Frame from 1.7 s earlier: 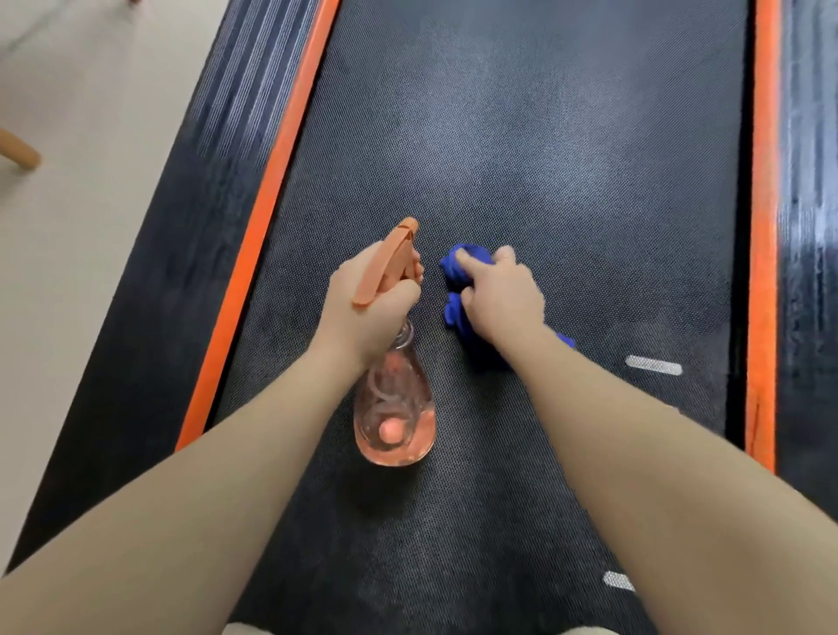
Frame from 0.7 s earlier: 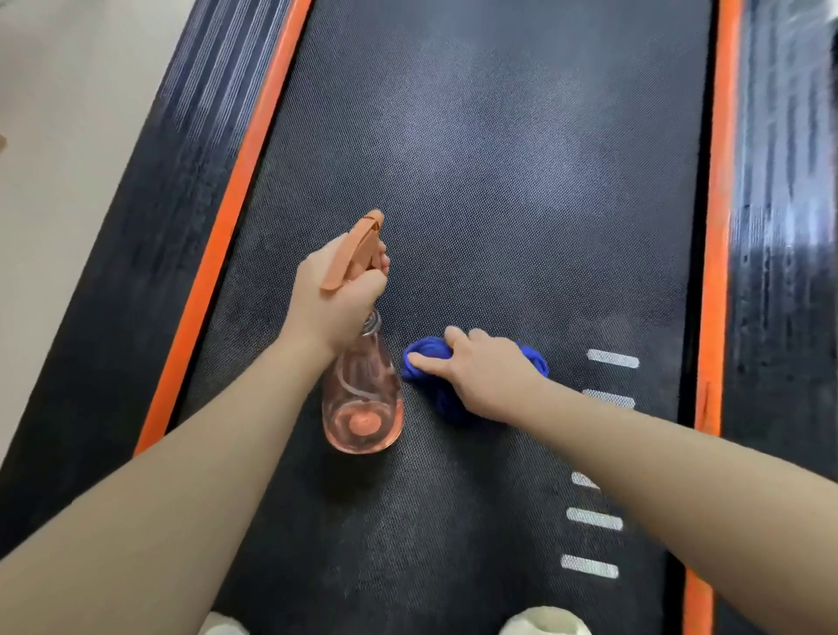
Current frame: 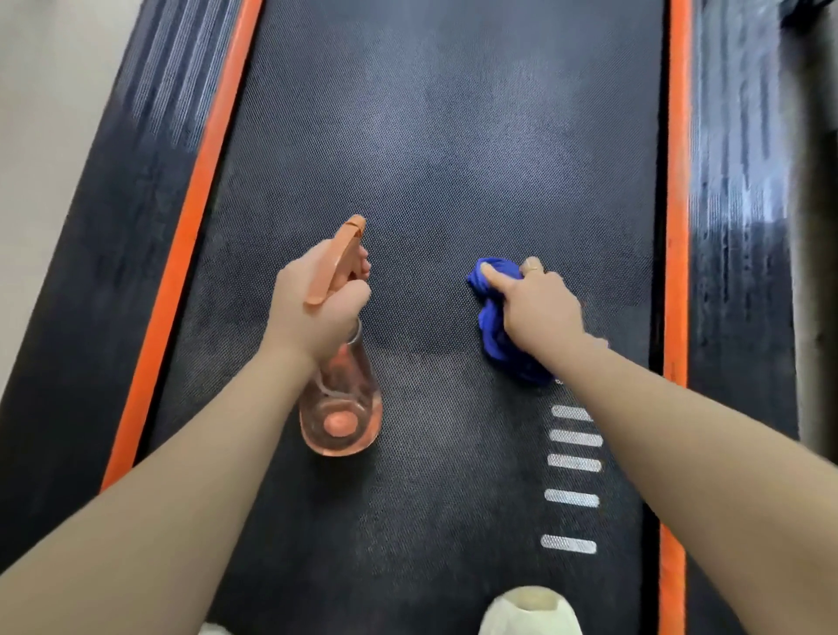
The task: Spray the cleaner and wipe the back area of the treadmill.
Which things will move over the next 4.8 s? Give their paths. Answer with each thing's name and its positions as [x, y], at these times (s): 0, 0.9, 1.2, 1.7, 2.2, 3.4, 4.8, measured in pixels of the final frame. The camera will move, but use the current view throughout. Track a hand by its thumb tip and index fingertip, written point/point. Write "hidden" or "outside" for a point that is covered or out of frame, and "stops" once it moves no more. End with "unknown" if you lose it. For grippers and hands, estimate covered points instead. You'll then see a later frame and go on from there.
pink spray bottle: [343, 356] [375, 370] [394, 388] [406, 411] [418, 406] [497, 382] [496, 378]
blue cloth: [498, 321] [521, 330] [516, 374] [525, 359] [562, 335] [609, 363] [594, 296]
left hand: [358, 283]/[376, 256] [411, 291]/[408, 277] [436, 304]/[430, 275] [468, 341]/[464, 314] [483, 359]/[479, 338] [562, 319]/[558, 306] [555, 303]/[540, 306]
right hand: [503, 298]/[485, 267] [514, 305]/[501, 270] [526, 390]/[495, 356] [530, 382]/[507, 338] [555, 338]/[545, 292] [626, 350]/[606, 319] [604, 273]/[584, 258]

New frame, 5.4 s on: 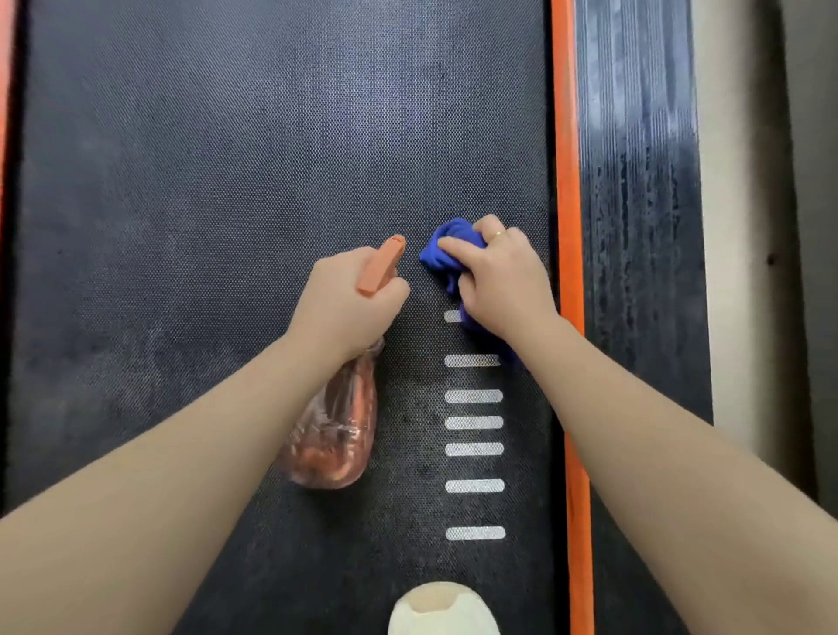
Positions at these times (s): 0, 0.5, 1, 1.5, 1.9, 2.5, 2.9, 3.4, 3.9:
pink spray bottle: [351, 373] [350, 382] [335, 400] [290, 448] [199, 473] [77, 530] outside [6, 621] [60, 569]
blue cloth: [458, 272] [499, 301] [455, 349] [429, 361] [370, 347] [297, 378] [267, 410] [240, 400] [234, 367]
left hand: [396, 277]/[389, 285] [396, 283]/[388, 292] [379, 301]/[378, 304] [317, 351]/[328, 342] [215, 381]/[230, 366] [105, 440]/[124, 378] [30, 481]/[56, 417] [21, 514]/[66, 509] [64, 462]/[85, 464]
right hand: [466, 272]/[447, 253] [498, 295]/[511, 264] [434, 374]/[429, 341] [371, 398]/[357, 358] [317, 353]/[300, 309] [251, 417]/[234, 408] [216, 461]/[214, 444] [239, 411]/[228, 368] [230, 365]/[223, 321]

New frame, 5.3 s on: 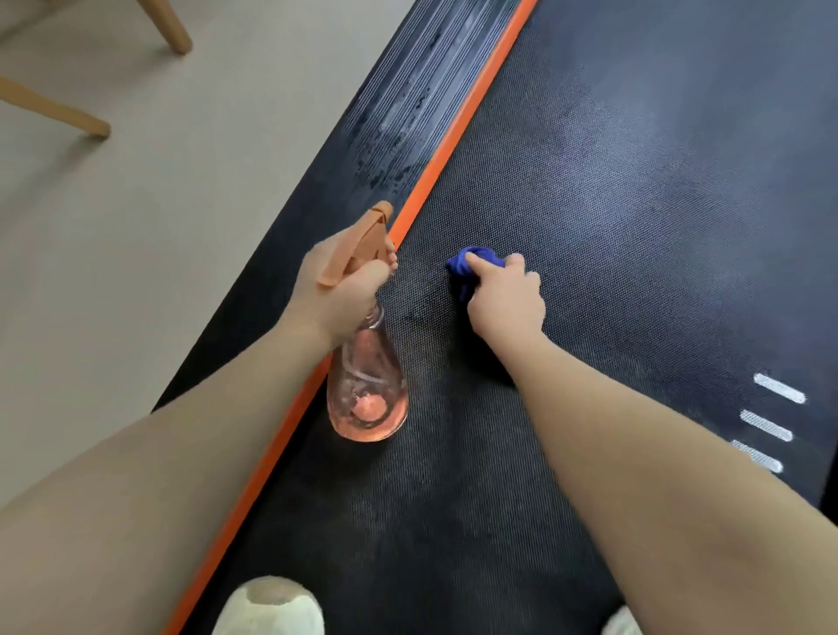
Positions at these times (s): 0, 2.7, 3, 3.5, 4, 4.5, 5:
pink spray bottle: [365, 340] [391, 387] [403, 393] [425, 403] [424, 378] [375, 367] [305, 398]
blue cloth: [473, 281] [492, 337] [560, 336] [564, 366] [552, 389] [481, 364] [408, 320]
left hand: [382, 268]/[396, 266] [435, 320]/[470, 262] [459, 335]/[480, 315] [488, 345]/[502, 328] [490, 315]/[494, 298] [399, 298]/[415, 272] [308, 321]/[320, 293]
right hand: [486, 287]/[474, 257] [500, 336]/[475, 306] [578, 314]/[556, 283] [571, 363]/[551, 326] [511, 395]/[484, 357] [418, 378]/[384, 343] [396, 315]/[382, 290]

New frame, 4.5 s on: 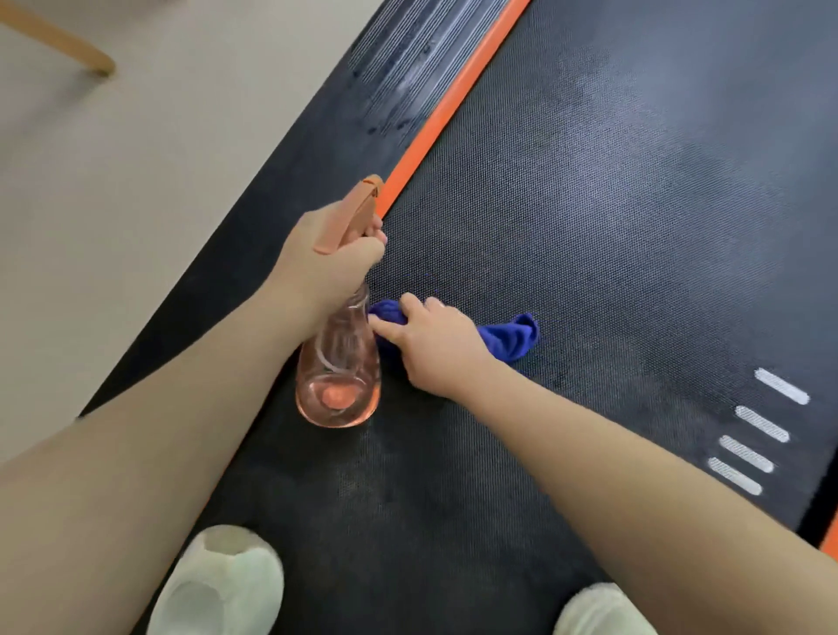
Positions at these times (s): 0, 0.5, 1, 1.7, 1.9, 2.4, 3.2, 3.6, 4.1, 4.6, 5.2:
pink spray bottle: [344, 319] [273, 347] [245, 307] [258, 337] [272, 341] [325, 358] [461, 386] [467, 393] [445, 373] [441, 403] [470, 426]
blue cloth: [465, 333] [392, 280] [366, 166] [352, 257] [391, 296] [443, 315] [552, 367] [562, 389] [539, 389] [545, 404] [755, 524]
left hand: [376, 248]/[395, 222] [282, 268]/[297, 239] [221, 227]/[230, 203] [246, 263]/[265, 240] [290, 253]/[301, 227] [386, 290]/[405, 273] [547, 341]/[546, 333] [553, 348]/[555, 337] [514, 322]/[525, 313] [531, 366]/[544, 353] [574, 422]/[556, 422]
right hand: [398, 341]/[366, 302] [379, 273]/[368, 247] [311, 168]/[285, 130] [350, 298]/[325, 256] [377, 322]/[353, 283] [421, 333]/[394, 298] [548, 388]/[524, 343] [534, 413]/[510, 365] [481, 383]/[464, 336] [525, 418]/[516, 367] [778, 502]/[754, 477]

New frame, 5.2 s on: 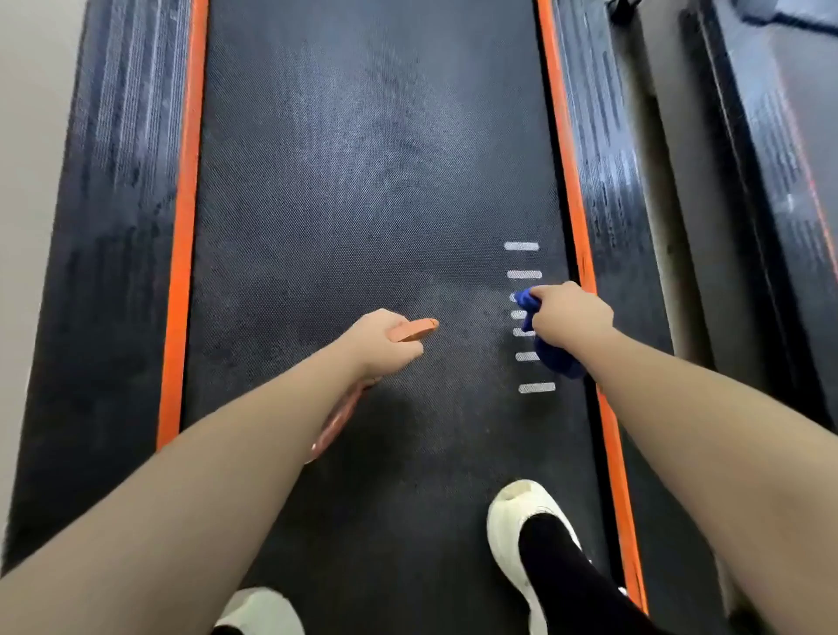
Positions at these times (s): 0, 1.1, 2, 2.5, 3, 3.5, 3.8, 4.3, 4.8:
pink spray bottle: [356, 393] [434, 391] [405, 372] [396, 385] [398, 387] [410, 389] [434, 389] [468, 374] [472, 369]
blue cloth: [542, 333] [497, 328] [463, 327] [449, 326] [433, 304] [479, 284] [486, 316] [537, 272] [544, 283]
left hand: [417, 344]/[406, 352] [434, 323]/[423, 335] [405, 312]/[405, 303] [384, 328]/[393, 317] [393, 325]/[392, 322] [409, 329]/[410, 323] [452, 327]/[444, 322] [496, 313]/[483, 317] [499, 312]/[487, 315]
right hand: [542, 313]/[529, 308] [461, 332]/[451, 299] [428, 350]/[405, 335] [414, 360]/[384, 356] [422, 311]/[397, 293] [478, 280]/[459, 257] [495, 333]/[464, 321] [545, 271]/[526, 253] [555, 275]/[539, 256]

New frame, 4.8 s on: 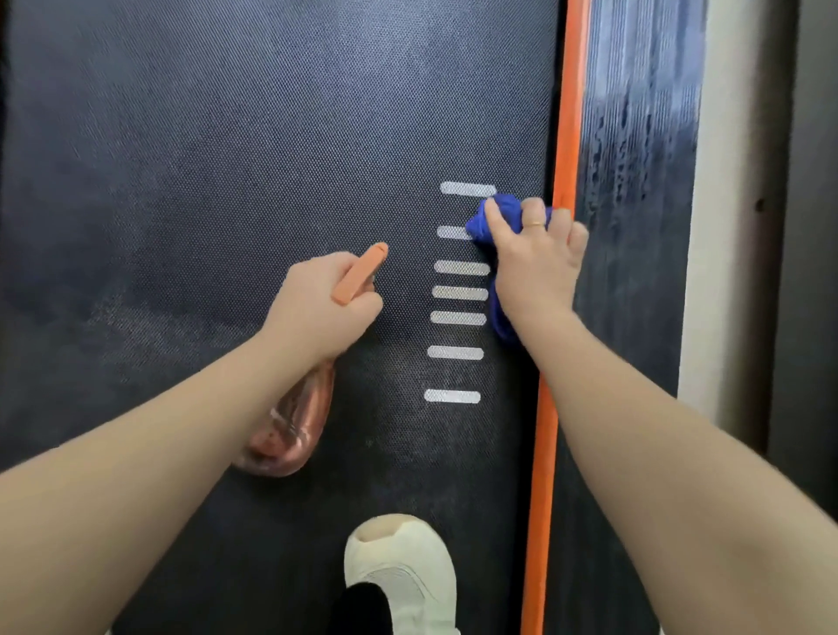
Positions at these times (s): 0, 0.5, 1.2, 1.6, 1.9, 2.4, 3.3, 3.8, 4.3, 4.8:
pink spray bottle: [314, 374] [294, 374] [247, 389] [237, 412] [279, 409] [147, 416] outside outside outside outside
blue cloth: [501, 249] [489, 239] [419, 319] [409, 310] [481, 285] [320, 281] [157, 219] [76, 237] [105, 309] [138, 348]
left hand: [369, 294]/[372, 292] [347, 298]/[360, 287] [287, 312]/[309, 292] [287, 329]/[307, 312] [335, 317]/[338, 310] [173, 333]/[198, 311] outside outside outside outside/[13, 428]
right hand: [517, 238]/[503, 206] [500, 256]/[495, 219] [423, 326]/[409, 290] [422, 331]/[408, 295] [496, 291]/[498, 257] [310, 261]/[302, 221] [153, 216]/[147, 195] [40, 237]/[39, 211] [69, 328]/[57, 309] [133, 345]/[134, 315]

